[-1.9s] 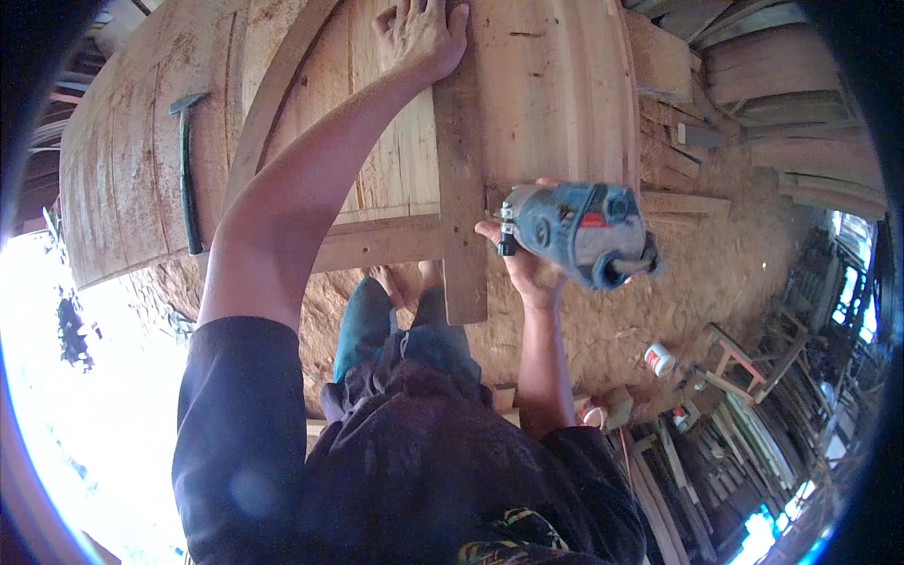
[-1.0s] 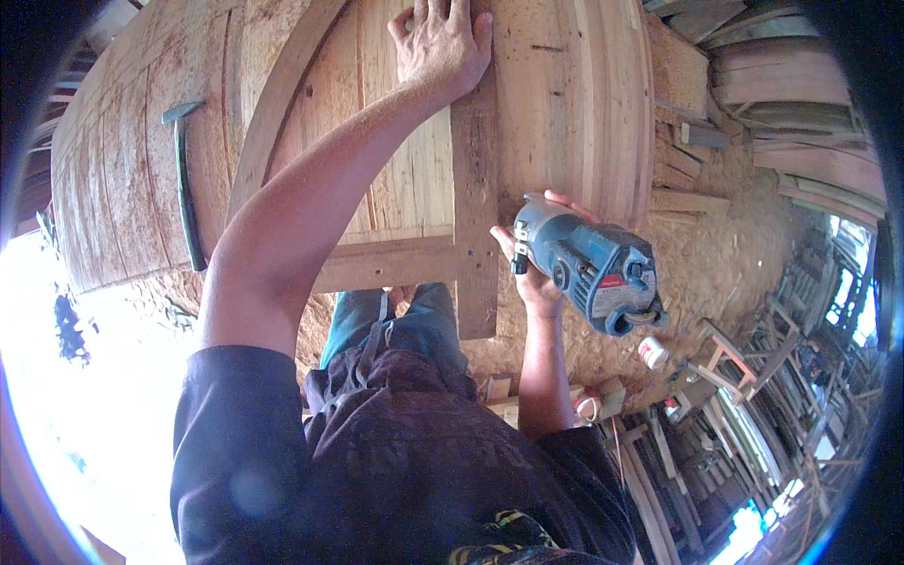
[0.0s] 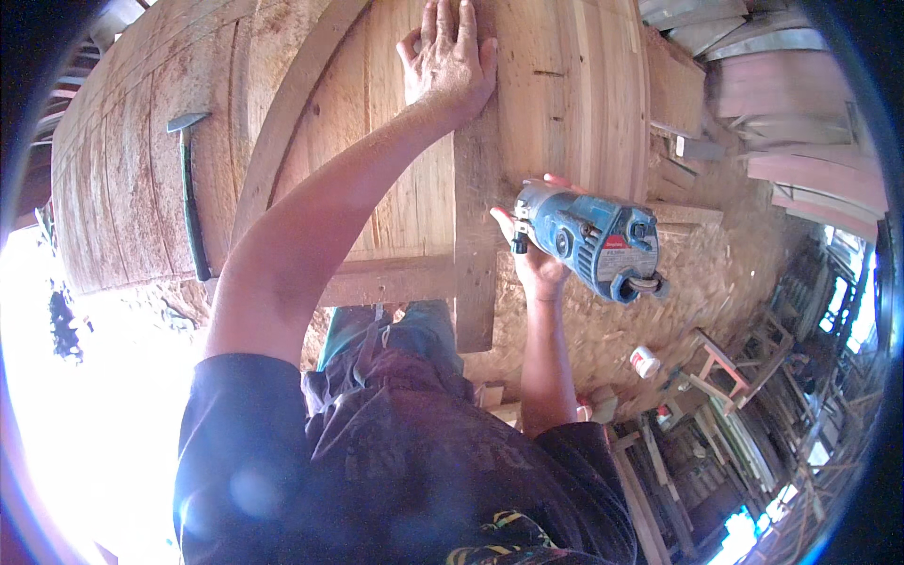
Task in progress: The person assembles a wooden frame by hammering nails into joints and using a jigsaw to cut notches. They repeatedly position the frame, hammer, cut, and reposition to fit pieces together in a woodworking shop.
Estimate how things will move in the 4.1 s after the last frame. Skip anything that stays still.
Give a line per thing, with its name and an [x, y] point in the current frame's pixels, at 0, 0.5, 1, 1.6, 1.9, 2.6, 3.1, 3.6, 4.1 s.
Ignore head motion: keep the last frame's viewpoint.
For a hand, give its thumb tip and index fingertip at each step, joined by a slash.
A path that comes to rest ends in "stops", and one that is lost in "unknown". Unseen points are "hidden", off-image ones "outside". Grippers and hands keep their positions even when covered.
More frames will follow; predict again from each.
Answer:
blue handheld trim router: [588, 240] [597, 207] [605, 184] [613, 130] [613, 108] [620, 77] [620, 43] [616, 16] outside
triangular wooden frame with curved side: [476, 167] [480, 165] [484, 159] [487, 156] [487, 151] [492, 138] [494, 140] stops
left hand: [490, 41]/outside [497, 45]/[466, 4] [497, 45]/[470, 6] [499, 47]/[471, 6] [499, 47]/[473, 7] [502, 53]/[474, 11] stops
right hand: [515, 224]/[554, 180] [496, 195]/[567, 155] [499, 174]/[560, 136] [508, 126]/[566, 95] [508, 105]/[567, 75] [516, 77]/[569, 52] [516, 48]/[563, 29] [516, 25]/[566, 2] [518, 6]/outside

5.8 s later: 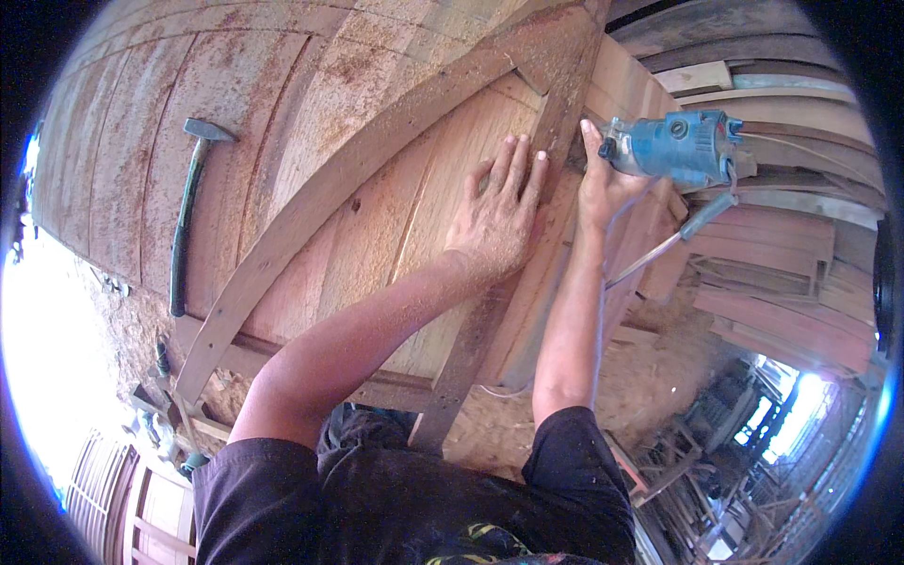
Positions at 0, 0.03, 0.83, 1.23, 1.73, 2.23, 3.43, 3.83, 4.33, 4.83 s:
blue handheld trim router: [672, 147] [672, 145] [689, 221] [629, 413] [582, 448] [520, 427] [602, 284] [672, 184] [686, 159] [690, 155]
triangular wooden frame with curved side: [501, 290] [501, 288] [491, 274] [465, 237] [449, 276] [465, 301] [489, 283] [500, 286] [507, 298] [505, 299]
left hand: [540, 210]/[540, 154] [540, 209]/[540, 153] [536, 200]/[536, 147] [551, 169]/[547, 121] [541, 185]/[542, 137] [538, 190]/[543, 135] [536, 199]/[540, 151] [541, 208]/[547, 157] [536, 217]/[549, 155] [540, 217]/[550, 158]
right hand: [586, 124]/[649, 124] [585, 124]/[648, 123] [618, 169]/[669, 178] [591, 374]/[626, 370] [531, 423]/[574, 406] [456, 394]/[518, 373] [531, 254]/[576, 245] [579, 161]/[618, 157] [600, 134]/[632, 131] [601, 128]/[634, 127]

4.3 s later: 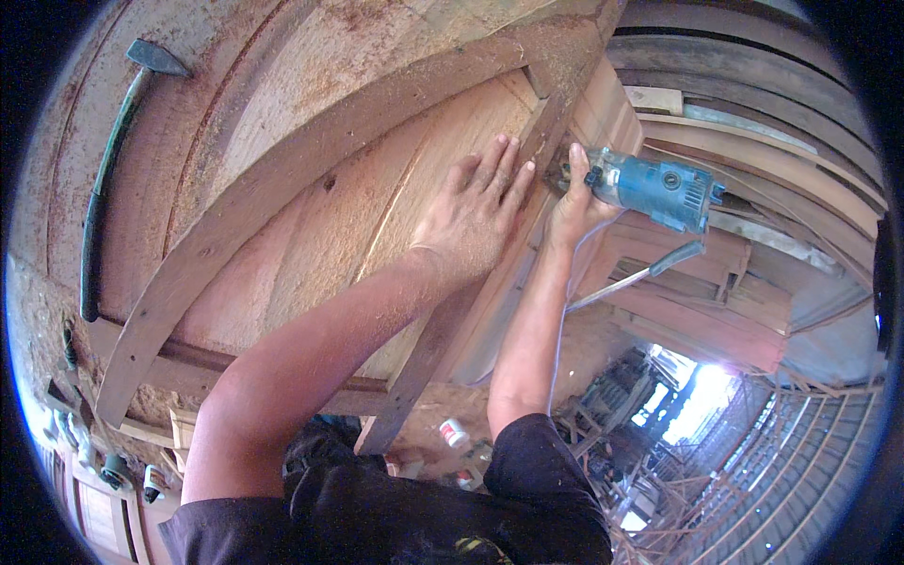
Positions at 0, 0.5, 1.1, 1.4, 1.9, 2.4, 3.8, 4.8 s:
blue handheld trim router: [653, 189] [657, 186] [646, 199] [603, 261] [526, 392] [467, 467] [452, 448] [340, 472]
triangular wooden frame with curved side: [466, 299] [464, 301] [462, 290] [438, 267] [464, 209] [464, 209] [420, 217] [432, 219]
left hand: [502, 219]/[529, 161] [507, 221]/[529, 164] [502, 216]/[523, 162] [495, 197]/[511, 149] [572, 354]/[574, 317] [522, 479]/[522, 473] [330, 344]/[398, 295] [335, 326]/[412, 312]
right hand: [575, 148]/[606, 152] [578, 143]/[608, 148] [582, 148]/[621, 159] [547, 227]/[583, 227] [473, 403]/[511, 372] [383, 446]/[445, 414] [414, 436]/[425, 434] [300, 459]/[307, 460]

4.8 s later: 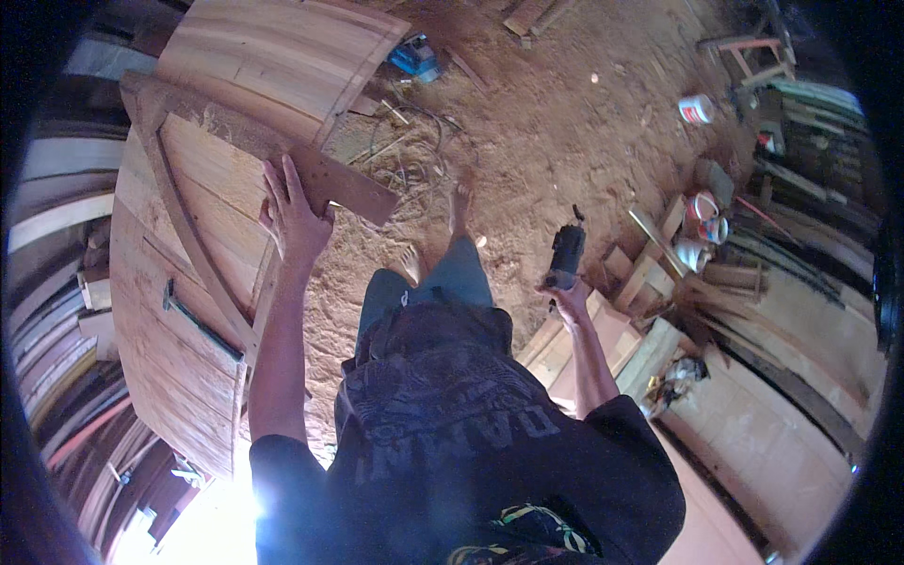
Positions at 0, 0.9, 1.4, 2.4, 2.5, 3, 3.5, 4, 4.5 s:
blue handheld trim router: [566, 256] [571, 270] [552, 203] [524, 182] [524, 182] [524, 182] [524, 182] [524, 182] hidden
triangular wooden frame with curved side: [247, 141] [210, 179] [185, 195] [228, 216] [226, 193] [259, 134] [260, 104] [239, 101] [127, 311]
left hand: [326, 205]/[282, 157] [285, 228]/[249, 177] [250, 262]/[214, 220] [296, 234]/[253, 199] [298, 227]/[251, 197] [325, 216]/[287, 167] [345, 207]/[318, 174] [338, 208]/[308, 170] [167, 333]/[143, 332]
right hand: [537, 287]/[547, 280] [548, 302]/[554, 296] [542, 237]/[560, 227] [521, 238]/[526, 231] [502, 240]/[502, 236] [336, 128]/[353, 143] [366, 112]/[378, 121] [336, 79]/[357, 89] [318, 178]/[335, 188]

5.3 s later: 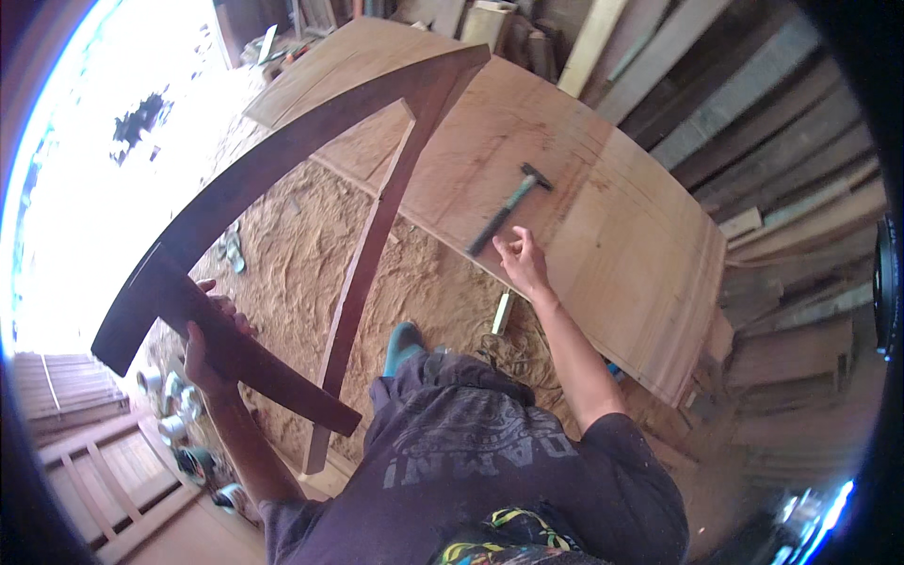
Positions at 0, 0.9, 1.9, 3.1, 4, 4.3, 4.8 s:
triangular wooden frame with curved side: [332, 226] [332, 299] [321, 280] [319, 274] [328, 303] [329, 305] [323, 321]
green-handled hammer: [510, 206] [304, 251] [341, 191] [365, 140] [357, 176] [360, 176] [386, 206]
left hand: [188, 324]/[210, 279] [247, 317]/[269, 321] [228, 309]/[250, 318] [224, 313]/[246, 323] [231, 352]/[253, 360] [230, 351]/[252, 360] [227, 345]/[251, 354]
right hand: [497, 242]/[516, 235] [341, 265]/[325, 239] [360, 218]/[357, 191] [381, 166]/[384, 142] [382, 202]/[375, 176] [386, 203]/[377, 177] [397, 250]/[404, 239]

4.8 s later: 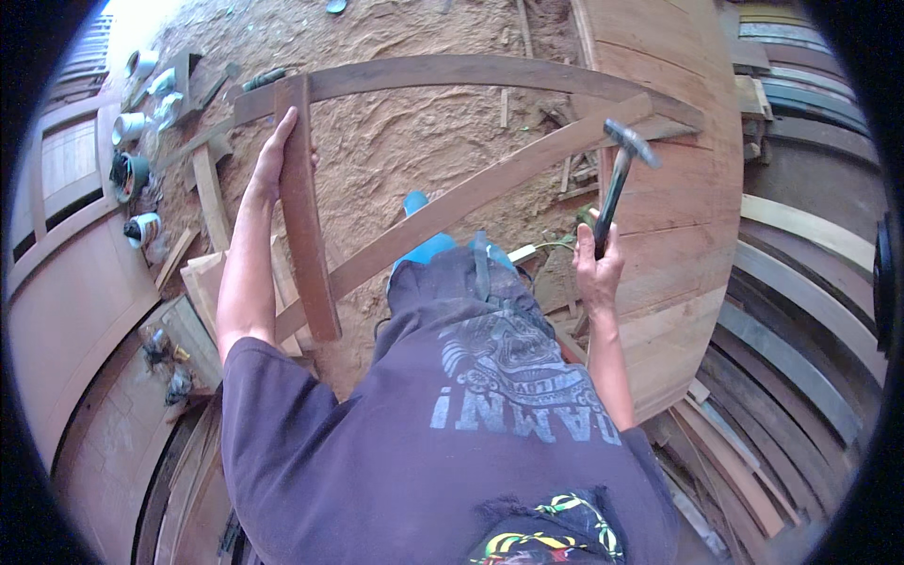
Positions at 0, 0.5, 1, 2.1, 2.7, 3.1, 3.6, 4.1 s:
triangular wooden frame with curved side: [431, 177] [437, 177] [437, 180] [538, 104] [490, 57] [395, 257] [334, 395] [324, 431]
green-handled hammer: [616, 186] [521, 223] [578, 210] [662, 153] [582, 148] [500, 172] [403, 255] [350, 329]
left hand: [294, 108]/[312, 135] [302, 105]/[318, 129] [312, 120]/[334, 143] [295, 239]/[283, 219] [315, 286]/[313, 277] [411, 423]/[333, 296] outside [354, 550]/[298, 525]
right hand: [583, 225]/[590, 216] [530, 252]/[536, 235] [554, 212]/[550, 221] [652, 143]/[630, 116] [541, 166]/[539, 151] [472, 217]/[467, 204] [398, 282]/[386, 264] [352, 345]/[343, 338]

